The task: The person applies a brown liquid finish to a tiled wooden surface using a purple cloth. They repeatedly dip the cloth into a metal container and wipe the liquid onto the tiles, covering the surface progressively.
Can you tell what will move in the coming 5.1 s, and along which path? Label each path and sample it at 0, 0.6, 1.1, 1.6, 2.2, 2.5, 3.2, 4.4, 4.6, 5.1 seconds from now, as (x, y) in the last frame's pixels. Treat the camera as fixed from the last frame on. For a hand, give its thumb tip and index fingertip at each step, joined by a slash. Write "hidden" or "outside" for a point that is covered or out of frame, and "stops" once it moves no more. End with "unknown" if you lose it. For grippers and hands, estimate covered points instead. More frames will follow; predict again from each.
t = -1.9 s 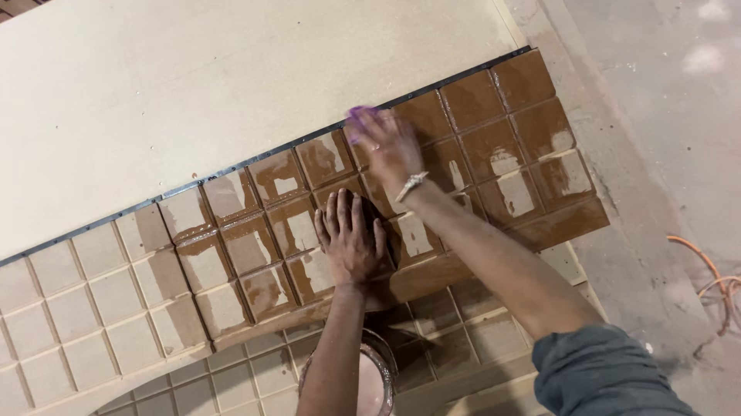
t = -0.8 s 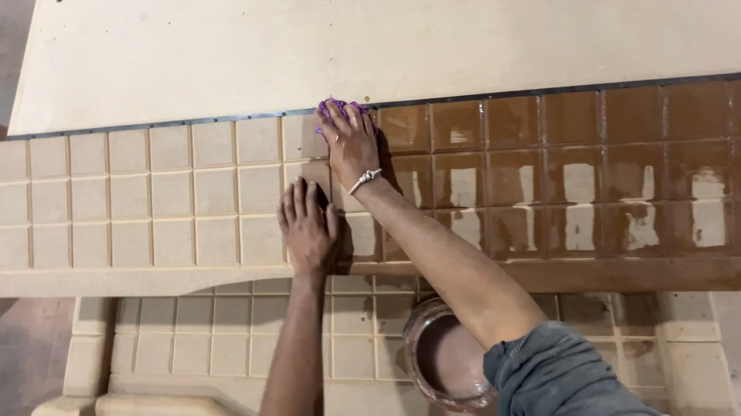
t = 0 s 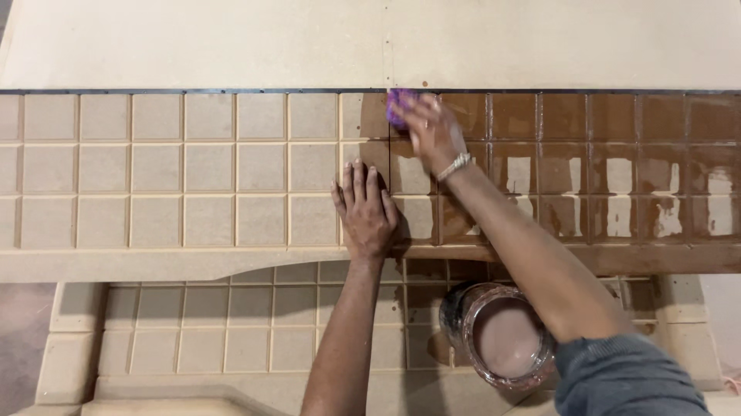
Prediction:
purple cloth: (401, 107) (400, 94) (620, 123) (441, 113) (732, 75) (438, 93) outside (544, 284) (518, 325) (541, 337)
left hand: (382, 192)/(371, 167) (383, 193)/(370, 166) (395, 196)/(386, 166) (390, 193)/(378, 161) (387, 189)/(375, 161) (391, 189)/(377, 159) (383, 193)/(368, 162) (387, 193)/(375, 168) (390, 197)/(378, 172) (394, 201)/(386, 179)
right hand: (416, 126)/(390, 100) (416, 105)/(396, 85) (623, 146)/(622, 130) (462, 137)/(440, 107) (724, 99)/(733, 78) (437, 109)/(420, 81) outside (569, 267)/(540, 258) (522, 319)/(517, 299) (552, 331)/(539, 308)

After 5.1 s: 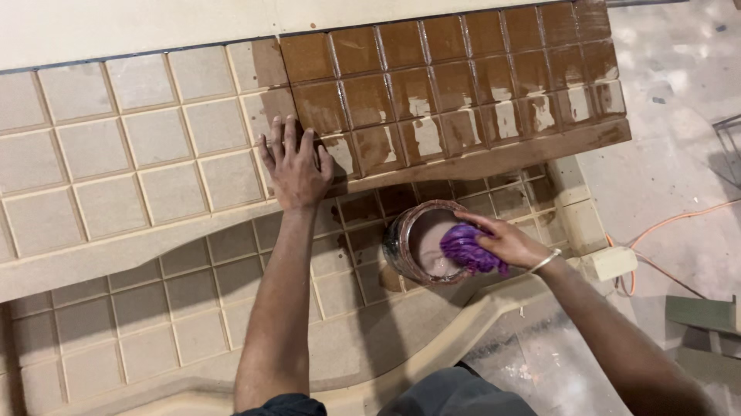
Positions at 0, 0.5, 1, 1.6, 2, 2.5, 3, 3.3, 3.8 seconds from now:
purple cloth: (470, 248) (486, 214) (332, 148) (451, 123) (393, 128) (507, 115) (542, 108) (550, 99) (551, 100)
left hand: (319, 150)/(308, 130) (311, 157)/(294, 134) (297, 154)/(283, 138) (296, 155)/(281, 133) (294, 157)/(278, 132) (400, 152)/(387, 127) (487, 139)/(475, 120) (511, 145)/(501, 120) (510, 145)/(495, 121)
right hand: (477, 239)/(464, 226) (505, 197)/(490, 191) (346, 161)/(327, 140) (458, 134)/(455, 120) (396, 138)/(397, 122) (503, 120)/(508, 108) (541, 115)/(540, 105) (545, 104)/(549, 94) (547, 100)/(548, 92)

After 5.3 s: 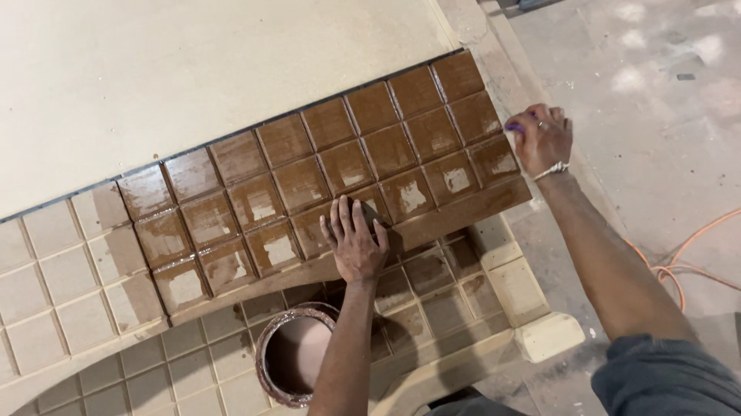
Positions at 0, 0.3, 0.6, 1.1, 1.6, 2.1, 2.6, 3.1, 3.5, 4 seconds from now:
purple cloth: (516, 125) (519, 127) (448, 152) (504, 111) (272, 211) (327, 179) (375, 148) (227, 199) (505, 91) (290, 149)
left hand: (374, 221)/(355, 201) (375, 222)/(356, 201) (376, 223)/(357, 203) (372, 220)/(351, 198) (210, 265)/(190, 252) (199, 253)/(174, 243) (194, 254)/(165, 244) (198, 265)/(164, 251) (194, 257)/(161, 250) (179, 255)/(155, 244)
right hand: (514, 135)/(510, 133) (512, 134)/(514, 127) (456, 174)/(445, 146) (508, 132)/(508, 102) (275, 225)/(252, 208) (338, 193)/(328, 182) (383, 167)/(380, 169) (248, 208)/(216, 194) (514, 110)/(510, 86) (304, 161)/(275, 145)

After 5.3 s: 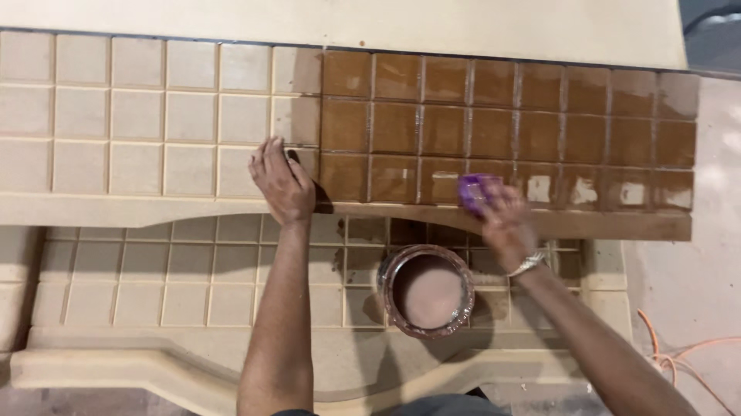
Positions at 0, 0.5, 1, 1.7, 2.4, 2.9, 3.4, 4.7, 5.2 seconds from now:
purple cloth: (476, 193) (492, 269) (411, 284) (425, 253) (324, 208) (468, 213) (490, 200) (429, 279) (482, 293)
left hand: (291, 161)/(280, 138) (326, 200)/(307, 174) (328, 226)/(307, 185) (331, 212)/(293, 178) (313, 207)/(293, 179) (319, 206)/(294, 176) (318, 216)/(295, 181) (406, 310)/(389, 293) (438, 305)/(423, 284)
right hand: (501, 216)/(470, 192) (512, 252)/(484, 245) (413, 284)/(404, 259) (434, 243)/(431, 232) (332, 223)/(323, 203) (467, 221)/(466, 207) (490, 210)/(495, 196) (432, 290)/(426, 278) (487, 283)/(471, 278)

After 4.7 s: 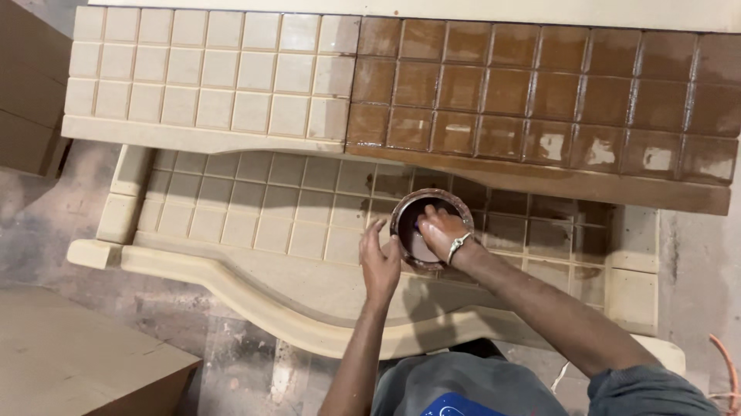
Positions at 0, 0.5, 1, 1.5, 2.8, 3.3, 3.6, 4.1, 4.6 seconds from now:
purple cloth: (426, 222) (481, 246) (501, 169) (547, 171) (699, 187) (563, 185) (634, 198) (448, 178) (399, 158)
left hand: (393, 238)/(381, 222) (420, 232)/(408, 212) (461, 237)/(454, 214) (492, 229)/(490, 208) (559, 240)/(556, 215) (540, 287)/(536, 270) (552, 282)/(547, 264) (402, 228)/(400, 215) (371, 231)/(370, 221)
right hand: (427, 232)/(424, 222) (487, 236)/(473, 231) (494, 172)/(501, 161) (551, 163)/(545, 163) (695, 210)/(694, 190) (565, 211)/(554, 181) (645, 223)/(645, 197) (460, 194)/(439, 174) (414, 169)/(395, 151)

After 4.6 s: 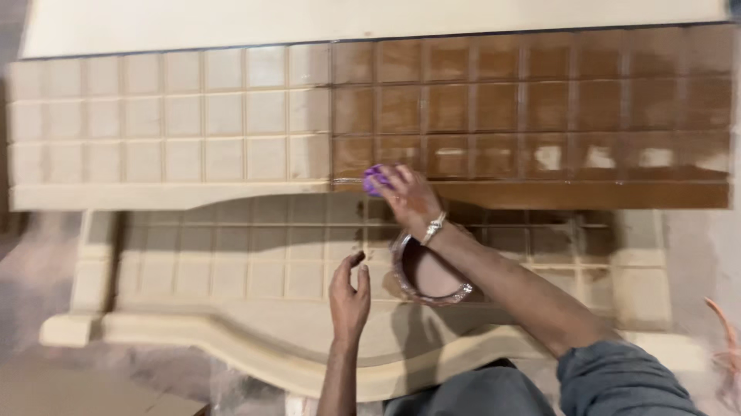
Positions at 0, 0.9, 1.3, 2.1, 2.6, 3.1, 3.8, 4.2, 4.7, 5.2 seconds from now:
purple cloth: (377, 180) (466, 158) (371, 157) (482, 134) (344, 181) (319, 86) (586, 154) (635, 128) (347, 143) (720, 89)
left hand: (362, 265)/(360, 252) (411, 237)/(407, 220) (361, 256)/(356, 242) (402, 235)/(398, 220) (298, 160)/(288, 145) (279, 139)/(271, 114) (288, 136)/(269, 121) (329, 153)/(305, 136) (354, 211)/(339, 197) (459, 208)/(448, 186)
right hand: (395, 189)/(372, 175) (461, 171)/(457, 155) (386, 171)/(364, 152) (491, 156)/(479, 132) (359, 192)/(334, 185) (334, 82)/(309, 82) (597, 176)/(592, 157) (634, 151)/(637, 135) (355, 160)/(340, 139) (716, 115)/(716, 93)

